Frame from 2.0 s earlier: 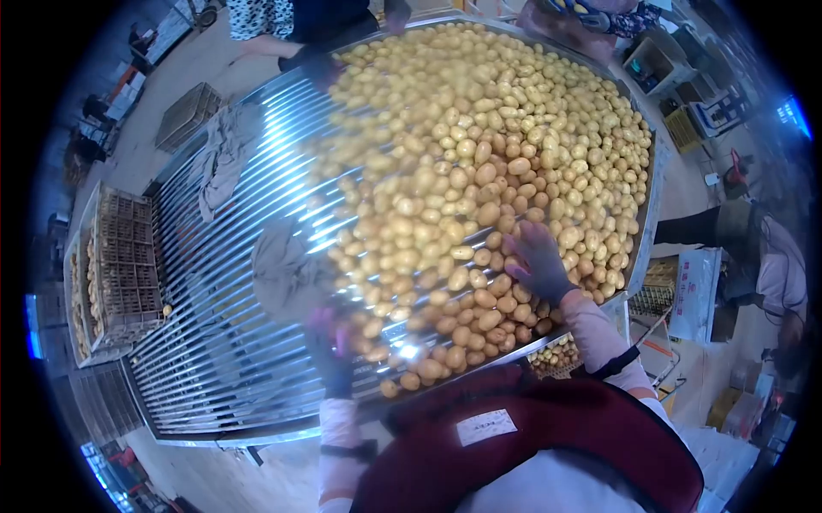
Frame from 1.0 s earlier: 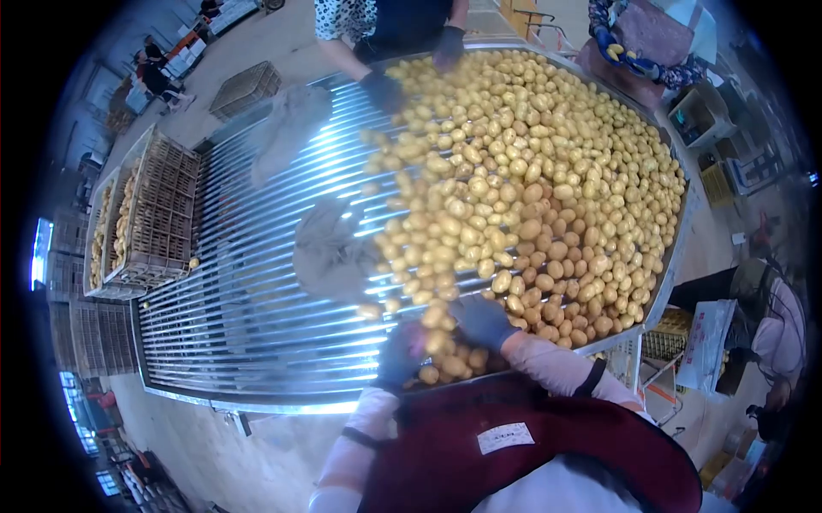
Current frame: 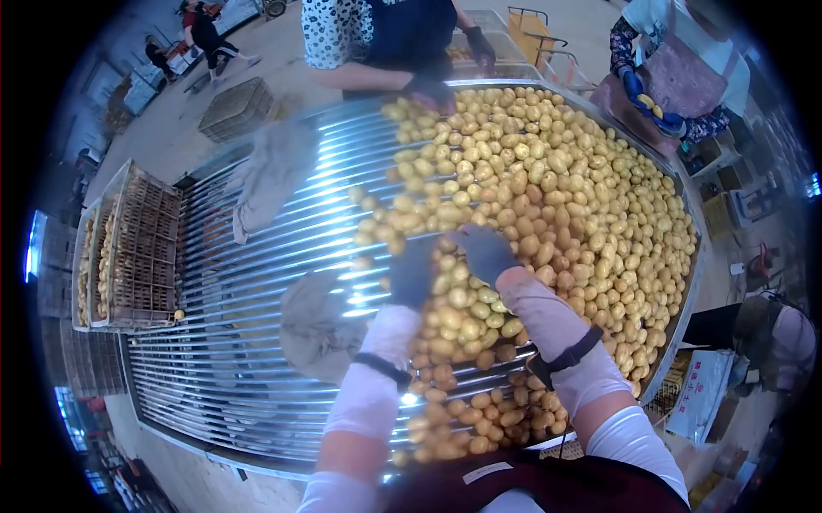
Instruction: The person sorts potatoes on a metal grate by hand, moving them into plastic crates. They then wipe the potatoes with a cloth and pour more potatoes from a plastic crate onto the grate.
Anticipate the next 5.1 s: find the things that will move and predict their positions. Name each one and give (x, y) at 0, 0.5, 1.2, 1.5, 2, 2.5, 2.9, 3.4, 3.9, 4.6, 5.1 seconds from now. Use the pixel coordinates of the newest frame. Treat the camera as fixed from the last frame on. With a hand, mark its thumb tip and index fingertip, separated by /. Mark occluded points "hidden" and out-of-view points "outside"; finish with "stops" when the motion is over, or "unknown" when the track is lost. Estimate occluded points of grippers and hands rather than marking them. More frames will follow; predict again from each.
handful of small potatoes: (460, 241) (487, 261) (567, 455) (607, 497) hidden hidden hidden hidden hidden hidden hidden
handful of small potatoes: hidden hidden hidden hidden hidden hidden (556, 313) (567, 254) (582, 307) (561, 357) (489, 423)
left hand: (432, 265)/(430, 243) (416, 340)/(405, 303) (548, 460)/(566, 431) (462, 414)/(461, 386) (430, 382)/(401, 354) (471, 385)/(439, 352) (501, 391)/(502, 362) (485, 386)/(489, 361) (418, 397)/(418, 378) (412, 459)/(400, 437) (447, 423)/(446, 412)
right hand: (465, 247)/(458, 236) (483, 268)/(478, 263) (601, 428)/(572, 439) (623, 496)/(612, 487) (622, 438)/(635, 434) (594, 289)/(606, 284) (559, 313)/(567, 306) (565, 252)/(567, 250) (575, 304)/(579, 306) (551, 359)/(554, 345) (492, 425)/(492, 416)

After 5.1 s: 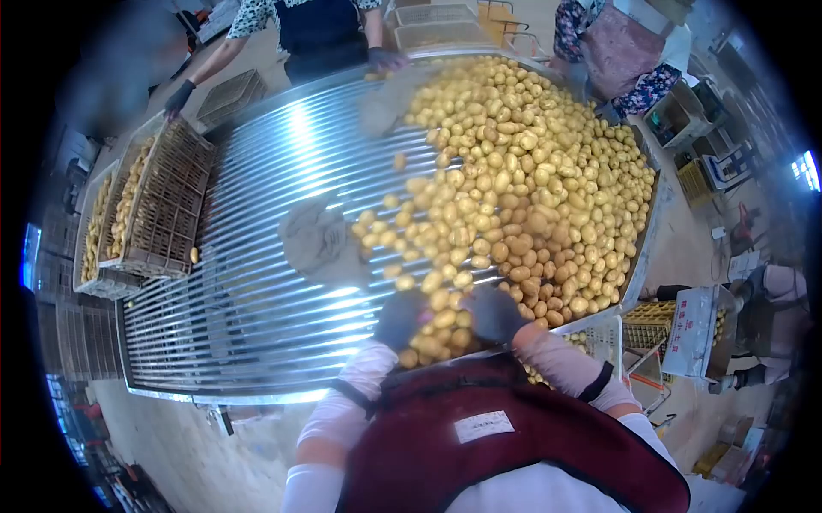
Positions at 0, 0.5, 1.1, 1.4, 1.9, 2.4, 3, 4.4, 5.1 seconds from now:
grey-brown cloth: (321, 241) (321, 241) (321, 241) (321, 241) (324, 240) (345, 316) (332, 332) (332, 332) (289, 336)
beige plastic crate: (159, 199) (159, 199) (159, 199) (159, 199) (159, 199) (159, 199) (159, 199) (272, 124) (431, 9)
handful of small potatoes: (467, 308) (469, 288) (453, 282) (518, 296) (650, 389) hidden hidden hidden hidden
left hand: (428, 315)/(427, 305) (416, 283)/(412, 275) (437, 275)/(438, 261) (515, 307)/(517, 269) (334, 260)/(311, 251) (331, 363)/(326, 362) (198, 286)/(193, 276) (203, 229)/(157, 227) (262, 311)/(262, 305)
right hand: (471, 308)/(470, 301) (466, 298)/(466, 288) (467, 285)/(459, 275) (543, 278)/(514, 268) (657, 395)/(654, 382) (578, 266)/(592, 252) (374, 259)/(378, 224) (412, 302)/(409, 277) (380, 308)/(378, 291)

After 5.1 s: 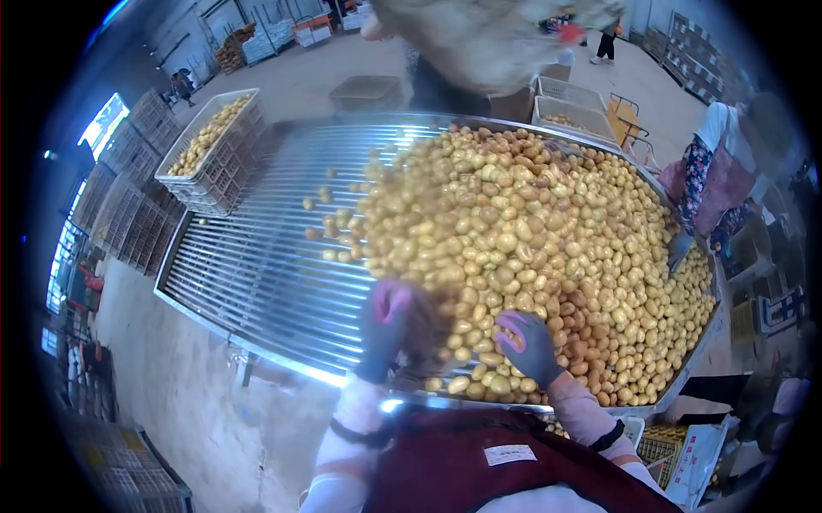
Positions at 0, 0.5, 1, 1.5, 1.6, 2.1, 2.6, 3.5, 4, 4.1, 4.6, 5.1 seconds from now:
grey-brown cloth: (421, 327) (501, 316) (497, 336) (493, 331) (496, 326) (487, 336) (481, 347) (511, 211) (491, 236) (499, 234) (484, 233) (469, 221)
left hand: (405, 295)/(403, 290) (462, 258)/(455, 223) (444, 348)/(438, 332) (446, 307)/(448, 296) (419, 292)/(431, 281) (365, 294)/(370, 286) (287, 305)/(270, 281) (477, 187)/(476, 172) (477, 243)/(476, 223) (478, 233)/(475, 217) (453, 253)/(462, 233) (444, 223)/(451, 203)
right hand: (497, 336)/(501, 321) (569, 318)/(577, 302) (554, 324)/(561, 314) (552, 332)/(560, 323) (597, 331)/(597, 328) (598, 341)/(609, 329) (636, 337)/(638, 332) (555, 188)/(567, 172) (523, 255)/(532, 238) (521, 240)/(532, 226) (502, 248)/(508, 219) (478, 227)/(482, 214)

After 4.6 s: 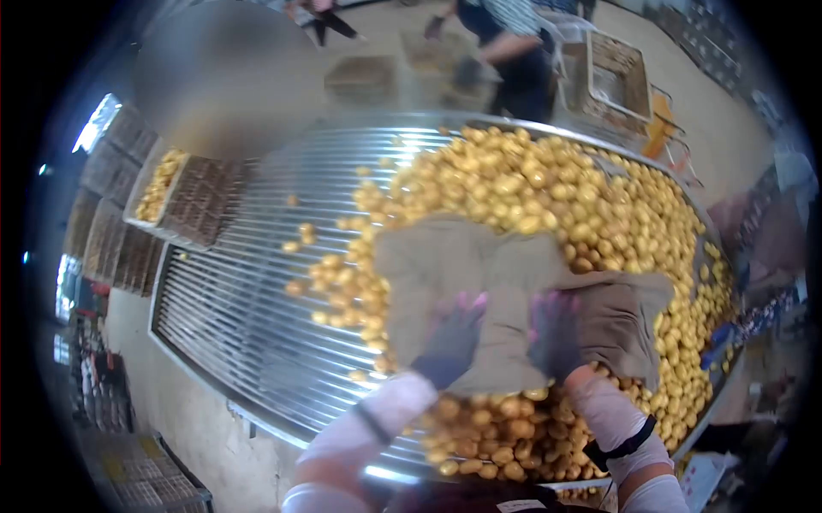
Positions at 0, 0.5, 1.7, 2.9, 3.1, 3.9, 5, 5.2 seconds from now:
grey-brown cloth: (511, 305) (491, 280) (464, 304) (486, 429) (491, 410) (465, 337) (458, 349) (449, 320)
left hand: (471, 336)/(483, 310) (460, 286)/(469, 259) (437, 316)/(432, 291) (409, 462)/(405, 439) (454, 424)/(450, 394) (434, 350)/(427, 327) (438, 386)/(437, 360) (425, 329)/(422, 303)
right hand: (533, 329)/(543, 292) (502, 288)/(508, 267) (461, 296)/(458, 281) (571, 472)/(574, 443) (529, 430)/(546, 398) (469, 344)/(475, 312) (476, 388)/(474, 362) (453, 327)/(457, 305)

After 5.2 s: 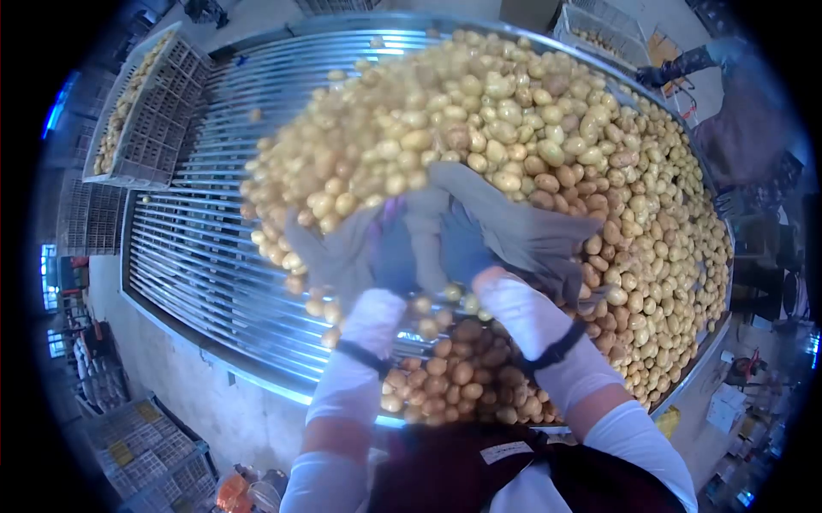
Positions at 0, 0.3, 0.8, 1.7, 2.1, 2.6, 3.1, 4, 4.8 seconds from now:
grey-brown cloth: (434, 241) (436, 262) (443, 301) (497, 349) (492, 309) (486, 302) (502, 349) (637, 220) (571, 188)
left hand: (407, 251)/(403, 221) (405, 308)/(398, 274) (332, 333)/(329, 324) (476, 313)/(461, 271) (443, 342)/(441, 311) (446, 302)/(433, 286) (440, 338)/(433, 315) (544, 125)/(555, 67) (573, 190)/(559, 183)
right hand: (439, 249)/(444, 224) (466, 290)/(459, 262) (548, 293)/(556, 275) (501, 356)/(509, 323) (486, 361)/(494, 327) (468, 326)/(478, 312) (532, 331)/(535, 316) (728, 194)/(735, 190) (615, 170)/(613, 174)

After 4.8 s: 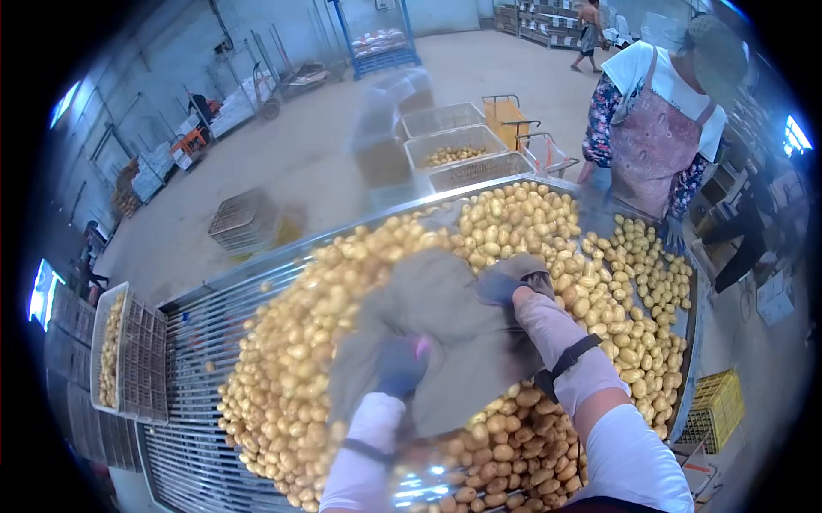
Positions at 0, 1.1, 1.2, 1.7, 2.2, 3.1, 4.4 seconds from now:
grey-brown cloth: (439, 336) (471, 367) (475, 352) (471, 401) (465, 390) (462, 410) (469, 432)
left hand: (427, 345)/(419, 344) (465, 373)/(455, 347) (471, 358)/(462, 333) (455, 460)/(451, 445) (470, 406)/(459, 403) (426, 460)/(423, 440) (439, 434)/(427, 412)
right hand: (477, 288)/(481, 289) (486, 291)/(486, 280) (488, 280)/(488, 272) (487, 413)/(490, 410) (471, 351)/(474, 348) (514, 403)/(518, 394) (494, 410)/(510, 378)

